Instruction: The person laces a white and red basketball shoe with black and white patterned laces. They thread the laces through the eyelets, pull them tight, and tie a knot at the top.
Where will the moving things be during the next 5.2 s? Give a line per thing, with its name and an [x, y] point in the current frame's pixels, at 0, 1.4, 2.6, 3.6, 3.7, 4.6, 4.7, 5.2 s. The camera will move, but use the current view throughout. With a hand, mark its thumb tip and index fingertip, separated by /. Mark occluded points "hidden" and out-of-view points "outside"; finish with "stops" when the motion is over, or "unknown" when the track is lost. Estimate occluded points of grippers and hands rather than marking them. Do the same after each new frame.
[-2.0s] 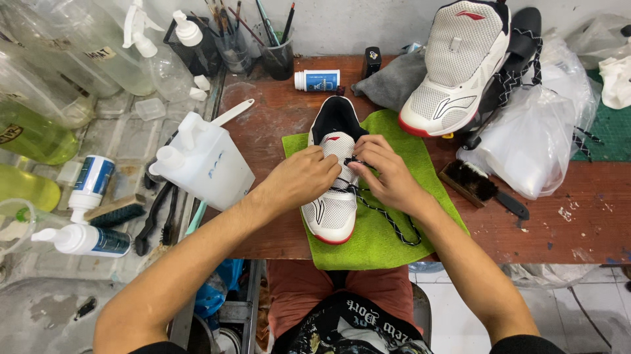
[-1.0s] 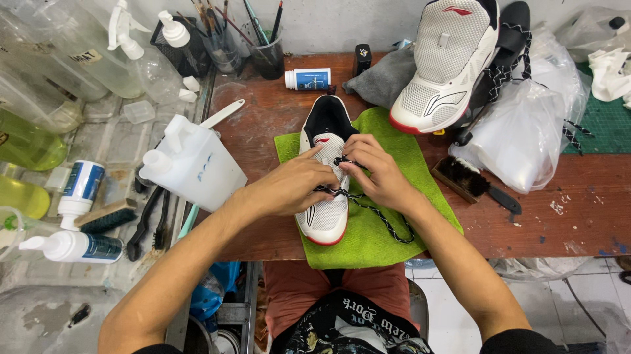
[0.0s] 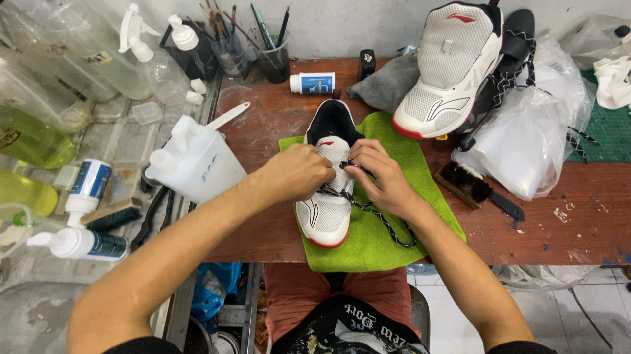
black and white patterned shoelace: [361, 205] [367, 201] [346, 147] [353, 153] [352, 155] [349, 160] [349, 157] [350, 151]
left hand: [318, 182]/[320, 186] [327, 190]/[331, 185] [347, 119]/[346, 100] [347, 111]/[347, 95] [347, 114]/[352, 99] [359, 136]/[343, 71] [354, 148]/[354, 122] [348, 157]/[354, 155]
right hand: [346, 171]/[351, 178] [351, 196]/[357, 190] [366, 109]/[360, 132] [354, 107]/[352, 117] [356, 106]/[353, 120] [349, 123]/[355, 147] [348, 119]/[347, 141] [352, 100]/[339, 115]

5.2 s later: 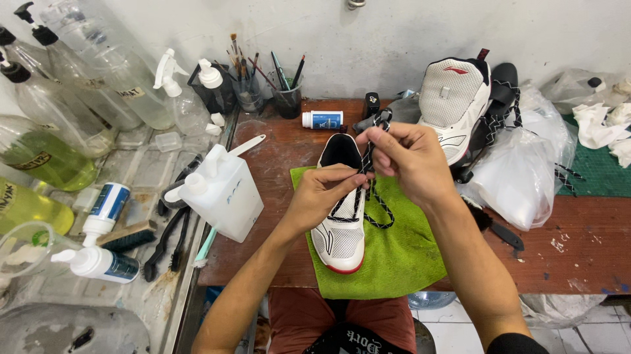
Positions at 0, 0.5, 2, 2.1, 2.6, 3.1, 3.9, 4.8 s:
black and white patterned shoelace: [368, 177] [370, 176] [367, 189] [368, 194] [354, 179] [359, 199] [352, 205] [350, 205]
left hand: [366, 183]/[371, 181] [364, 212]/[371, 215] [360, 217]/[372, 236] [366, 237]/[368, 257] [356, 188]/[364, 206] [357, 241]/[365, 259] [342, 267]/[345, 288] [335, 266]/[344, 283]
right hand: [371, 133]/[359, 146] [380, 112]/[370, 123] [368, 124]/[359, 135] [373, 122]/[363, 134] [361, 134]/[351, 145] [375, 114]/[364, 126] [379, 108]/[369, 119] [379, 106]/[372, 121]

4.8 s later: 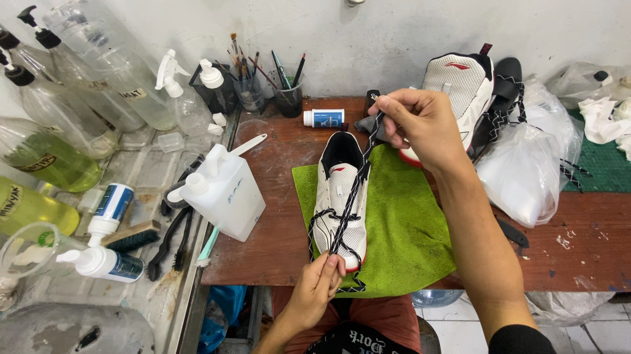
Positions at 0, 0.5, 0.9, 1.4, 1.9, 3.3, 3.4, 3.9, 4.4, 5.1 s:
white and red sneaker: [339, 203] [339, 203] [339, 203] [339, 203] [344, 200] [350, 195] [350, 195] [347, 199] [346, 200] [341, 197]
black and white patterned shoelace: [350, 203] [344, 222] [388, 241] [377, 218] [368, 205] [399, 229] [405, 230] [393, 246] [388, 245] [378, 246]
left hand: [336, 263]/[345, 280] [335, 183]/[357, 183] [350, 146]/[352, 164] [325, 200]/[344, 189] [350, 216]/[353, 205] [333, 332]/[349, 347] [345, 351]/outside [353, 214]/[356, 204] [354, 216]/[358, 209] [343, 210]/[341, 209]
right hand: [378, 102]/[371, 117] [379, 151]/[382, 128] [417, 186]/[410, 168] [420, 180]/[408, 173] [379, 220]/[369, 200] [434, 164]/[429, 157] [429, 163]/[425, 158] [380, 209]/[380, 203] [368, 215]/[375, 210] [353, 215]/[350, 202]

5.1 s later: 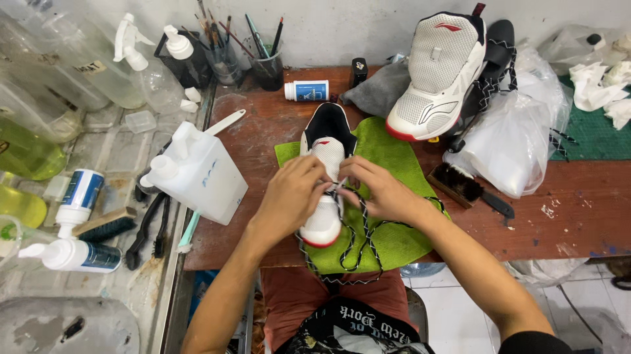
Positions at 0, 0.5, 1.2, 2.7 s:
white and red sneaker: [324, 177] [339, 174] [318, 165] [322, 164]
black and white patterned shoelace: [365, 226] [376, 221] [353, 209] [348, 203]
green microfiber cloth: [366, 200] [364, 199] [323, 176] [323, 176]
left hand: [328, 190]/[326, 189] [300, 183]/[292, 158] [301, 143]/[307, 133] [326, 194]/[327, 186]
right hand: [338, 195]/[334, 182] [350, 189]/[355, 179] [332, 184]/[336, 173] [356, 216]/[364, 206]

